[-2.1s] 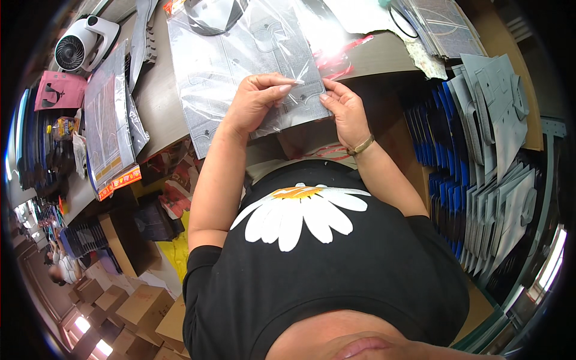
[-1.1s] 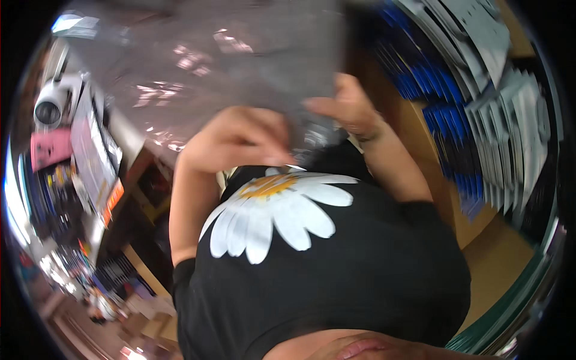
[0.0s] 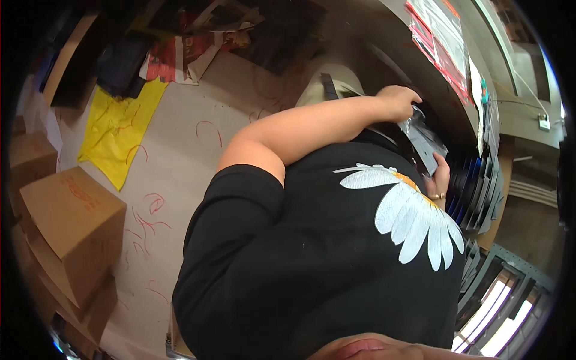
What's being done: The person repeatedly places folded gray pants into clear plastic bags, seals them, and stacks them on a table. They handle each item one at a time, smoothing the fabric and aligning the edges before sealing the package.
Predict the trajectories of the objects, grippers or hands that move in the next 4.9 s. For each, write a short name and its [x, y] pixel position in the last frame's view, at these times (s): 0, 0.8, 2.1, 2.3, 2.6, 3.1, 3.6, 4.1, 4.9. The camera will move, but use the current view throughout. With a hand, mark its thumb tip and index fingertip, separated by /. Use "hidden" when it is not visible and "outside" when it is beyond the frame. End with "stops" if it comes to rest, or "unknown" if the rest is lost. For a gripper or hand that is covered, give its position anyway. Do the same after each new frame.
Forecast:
gray folded paper shirt: [425, 144] [419, 134] [462, 135] [484, 126] [465, 124] [439, 118] [442, 120] [438, 118] [427, 119]
denim-print folded paper pants: hidden hidden hidden [477, 154] [458, 161] [437, 152] [446, 146] [445, 147] [439, 148]
clear plastic bag with orange header: [421, 135] [412, 127] [467, 148] [486, 156] [472, 159] [448, 147] [457, 133] [453, 131] [451, 141]
left hand: [406, 108]/[418, 102] [307, 40]/[303, 38] [469, 130]/[466, 131] [491, 104]/[483, 103] [477, 94]/[466, 98] [458, 91]/[444, 92] [461, 91]/[449, 88] [456, 93]/[447, 99] [455, 89]/[443, 95]
right hand: [434, 151]/[424, 145] [441, 164]/[435, 157] [454, 142]/[450, 133] [482, 172]/[476, 166] [477, 169]/[468, 166] [466, 153]/[459, 152] [429, 138]/[443, 120] [419, 132]/[425, 125] [413, 152]/[420, 155]

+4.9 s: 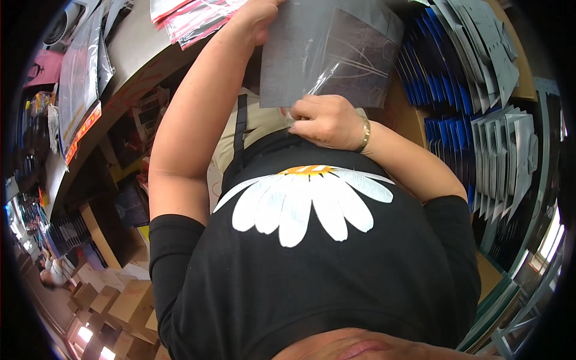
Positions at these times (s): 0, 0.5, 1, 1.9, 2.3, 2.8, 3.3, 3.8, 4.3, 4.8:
gray folded paper shirt: [311, 49] [320, 55] [331, 55] [316, 14] [295, 27] [278, 24] [220, 10] [234, 42] [216, 55] [229, 48]
denim-print folded paper pants: [357, 58] [366, 68] [375, 64] [361, 56] [341, 63] [322, 52] [263, 16] [278, 59] [259, 72] [276, 64]
clear plastic bag with orange header: [347, 49] [365, 59] [375, 60] [375, 24] [362, 28] [365, 22] [366, 36] [370, 60] [354, 57] [358, 17]
left hand: outside/[299, 5] outside/[284, 1] outside/[287, 5] outside [223, 10]/[234, 8] [180, 22]/[194, 16] [123, 57]/[140, 40] [137, 58]/[152, 49] [115, 80]/[129, 70] [145, 75]/[160, 66]
right hand: [299, 131]/[308, 127] [354, 127]/[367, 130] [390, 112]/[396, 114] [391, 28]/[424, 10] outside outside/[390, 3] [415, 47]/[413, 51] [411, 92]/[411, 96] [401, 87]/[396, 94] [329, 54]/[341, 48]

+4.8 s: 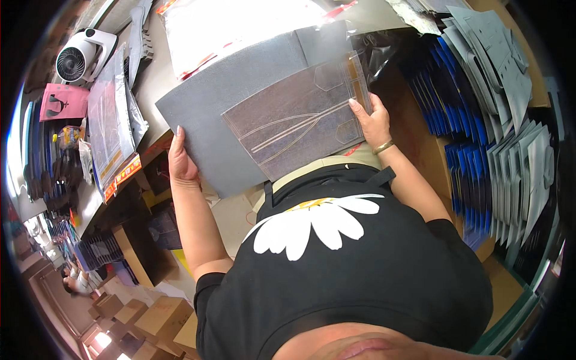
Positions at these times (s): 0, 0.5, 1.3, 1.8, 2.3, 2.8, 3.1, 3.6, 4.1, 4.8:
gray folded paper shirt: [256, 103] [268, 102] [290, 119] [276, 182] [191, 60] [221, 34] [249, 18] [241, 31] [296, 49] [458, 16]
denim-print folded paper pants: [301, 117] [300, 119] [325, 145] [276, 128] [231, 116] [226, 86] [237, 63] [247, 71] [331, 61] [475, 41]
clear plastic bag with orange header: [373, 58] [366, 61] [398, 59] [398, 73] hidden hidden hidden hidden hidden hidden
left hand: [179, 129]/[192, 119] [197, 137]/[201, 124] [246, 147]/[149, 104] [215, 199]/[222, 178] [130, 189]/[57, 177] [131, 152]/[71, 127] [131, 128]/[73, 100] [125, 141]/[67, 107] [212, 77]/[164, 35] [284, 32]/[267, 15]
right hand: [350, 103]/[361, 91] [353, 96]/[352, 94] [383, 153]/[387, 121] [415, 84]/[399, 86] [378, 70]/[373, 74] [373, 132]/[365, 132] [388, 154]/[383, 156] [388, 138]/[386, 141] [453, 104]/[422, 64] [526, 78]/[524, 56]

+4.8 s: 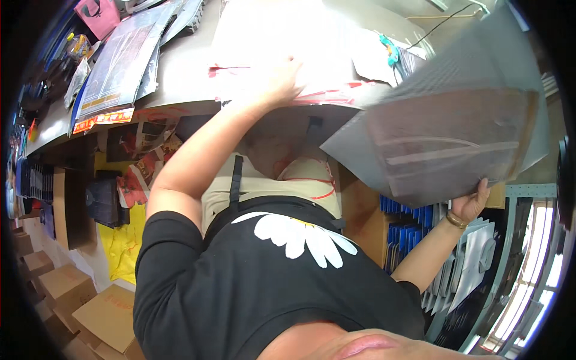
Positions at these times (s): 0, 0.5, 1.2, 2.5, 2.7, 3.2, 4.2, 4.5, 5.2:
gray folded paper shirt: [445, 121] [453, 152] [284, 157] [285, 167] [309, 155] [314, 139] [314, 99] [318, 90] [317, 86]
denim-print folded paper pants: [450, 144] [411, 144] [340, 147] [332, 160] [347, 149] [351, 131] [342, 97] [340, 97] [327, 90]
clear plastic bag with orange header: [279, 40] [282, 45] [266, 37] [272, 35] [275, 36] [268, 29] [248, 22] [244, 23] [238, 25]
left hand: [310, 80]/[305, 59] [287, 84]/[284, 78] [271, 63]/[268, 61] [267, 54]/[271, 53] [258, 73]/[263, 67] [233, 83]/[240, 68] [219, 57]/[194, 40] [210, 50]/[187, 33] [245, 69]/[214, 49]
right hand: [482, 178]/[489, 161] [471, 127]/[464, 109] [356, 95]/[340, 84] [345, 114]/[332, 107] [364, 104]/[355, 102] [372, 93]/[364, 91] [245, 105]/[238, 59] [258, 90]/[232, 61] [255, 72]/[241, 46]

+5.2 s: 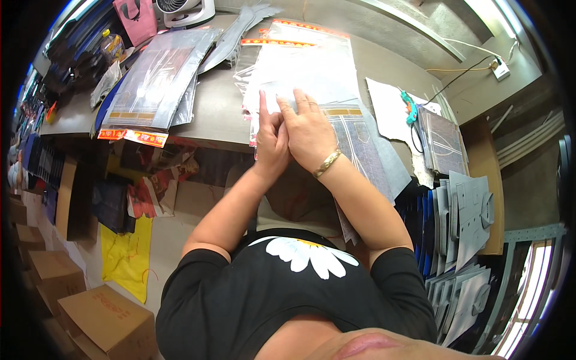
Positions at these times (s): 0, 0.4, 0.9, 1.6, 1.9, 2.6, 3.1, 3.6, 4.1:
gray folded paper shirt: [347, 148] [343, 153] [337, 166] [337, 163] [338, 164] [337, 164] [337, 154] [325, 151] [329, 111]
denim-print folded paper pants: [356, 153] [332, 170] [323, 172] [336, 167] [339, 167] [331, 167] [320, 151] [320, 143] [347, 105]
clear plastic bag with orange header: [284, 76] [293, 80] [301, 83] [305, 75] [307, 70] [309, 72] [307, 72] [298, 79] [338, 24]
left hand: [284, 121]/[257, 95] [280, 112]/[276, 98] [265, 133]/[258, 105] [283, 113]/[288, 101] [300, 108]/[299, 93] [300, 105]/[301, 92] [300, 100]/[311, 85] [262, 134]/[238, 123] [253, 17]/[265, 21]
right hand: [293, 125]/[284, 98] [300, 140]/[307, 108] [309, 153]/[318, 118] [330, 151]/[337, 118] [333, 152]/[337, 117] [323, 147]/[326, 112] [317, 119]/[330, 94] [341, 101]/[359, 98] [384, 48]/[383, 60]

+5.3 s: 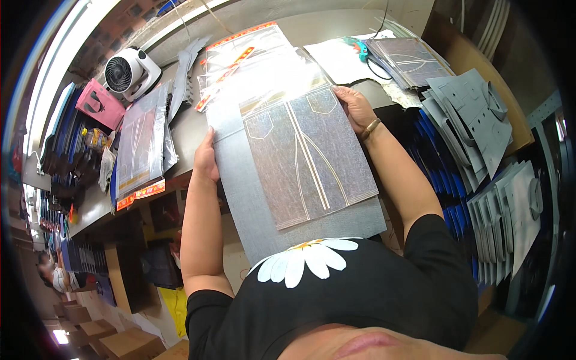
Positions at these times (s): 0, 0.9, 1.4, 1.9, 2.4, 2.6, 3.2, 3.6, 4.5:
gray folded paper shirt: [292, 162] [293, 171] [281, 163] [286, 154] [307, 107] [332, 99] [356, 84] [326, 87] [276, 133]
denim-print folded paper pants: [308, 153] [305, 157] [298, 149] [307, 139] [339, 110] [366, 110] [380, 103] [358, 104] [298, 133]
clear plastic bag with orange header: [261, 85] [267, 117] [252, 94] [273, 106] [330, 66] [354, 48] [375, 37] [350, 47] [267, 103]
clear plastic bag with orange header: hidden hidden hidden [219, 139] [235, 157] [235, 131] [261, 74] [244, 78] [244, 78]
left hand: [215, 127]/[229, 126] [226, 188]/[240, 185] [215, 158]/[219, 145] [227, 147]/[208, 134] [223, 146]/[214, 134] [211, 103]/[211, 101] [212, 36]/[211, 36] [221, 41]/[222, 41] [243, 207]/[244, 198]
right hand: [335, 88]/[325, 92] [365, 133]/[346, 140] [329, 119]/[318, 118] [336, 131]/[325, 129] [382, 120]/[366, 107] [404, 129]/[387, 114] [414, 127]/[399, 114] [389, 121]/[374, 107] [352, 188]/[343, 188]

